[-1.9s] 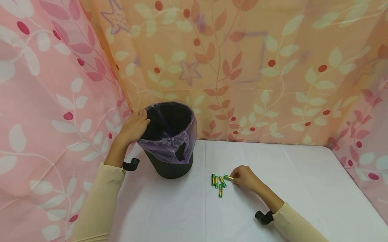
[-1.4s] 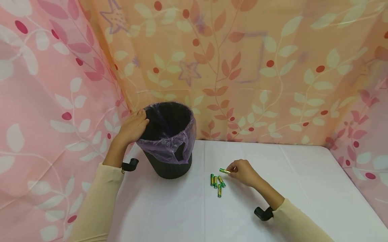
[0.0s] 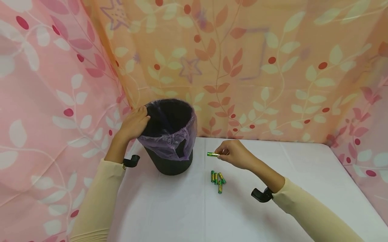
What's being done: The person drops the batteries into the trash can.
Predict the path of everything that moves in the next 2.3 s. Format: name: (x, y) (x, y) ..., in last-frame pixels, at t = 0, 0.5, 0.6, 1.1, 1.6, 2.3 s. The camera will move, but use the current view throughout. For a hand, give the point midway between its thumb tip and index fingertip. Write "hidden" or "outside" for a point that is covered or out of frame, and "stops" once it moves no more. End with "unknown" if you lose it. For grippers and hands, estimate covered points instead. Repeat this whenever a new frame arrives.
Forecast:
green and gold battery: (213, 155) (207, 148) (205, 147) (199, 141) (192, 131) (181, 119)
right hand: (216, 158) (210, 152) (209, 151) (203, 144) (196, 134) (184, 121)

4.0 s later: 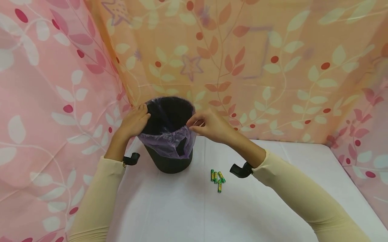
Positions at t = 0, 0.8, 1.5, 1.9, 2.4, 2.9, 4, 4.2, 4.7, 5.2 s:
right hand: (189, 128) (206, 150) (216, 170) (222, 177) (224, 180) (228, 180) (226, 183) stops

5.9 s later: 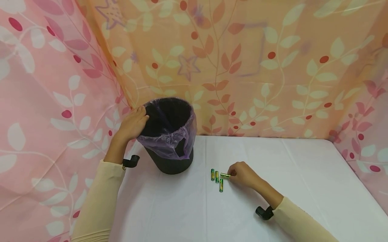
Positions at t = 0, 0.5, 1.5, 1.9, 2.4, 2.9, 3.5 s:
green and gold battery: (226, 175) (222, 170) (210, 151) (203, 143) (194, 131) (184, 117) (180, 114)
right hand: (228, 178) (224, 172) (214, 153) (207, 144) (197, 133) (188, 118) (181, 111)

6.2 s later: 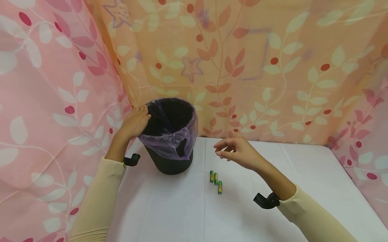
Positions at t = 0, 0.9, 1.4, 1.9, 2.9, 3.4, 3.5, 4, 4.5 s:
right hand: (215, 153) (224, 169) (224, 176) (225, 184) (221, 188) (220, 188) (219, 188) (219, 187) (223, 186)

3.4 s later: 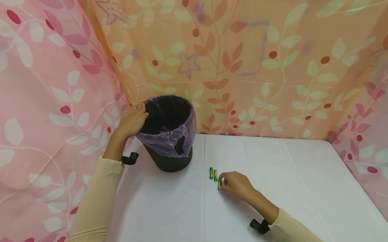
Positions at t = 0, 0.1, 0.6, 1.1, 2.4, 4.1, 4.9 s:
green and gold battery: (219, 184) (219, 183) (221, 182) (223, 183) (225, 184) (216, 167) (208, 152)
right hand: (220, 185) (219, 185) (218, 184) (222, 183) (229, 187) (219, 168) (208, 151)

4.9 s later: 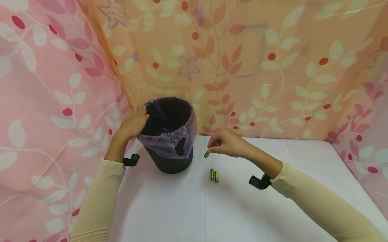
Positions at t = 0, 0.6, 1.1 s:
green and gold battery: (208, 153) (199, 140) (190, 128)
right hand: (208, 152) (199, 137) (192, 124)

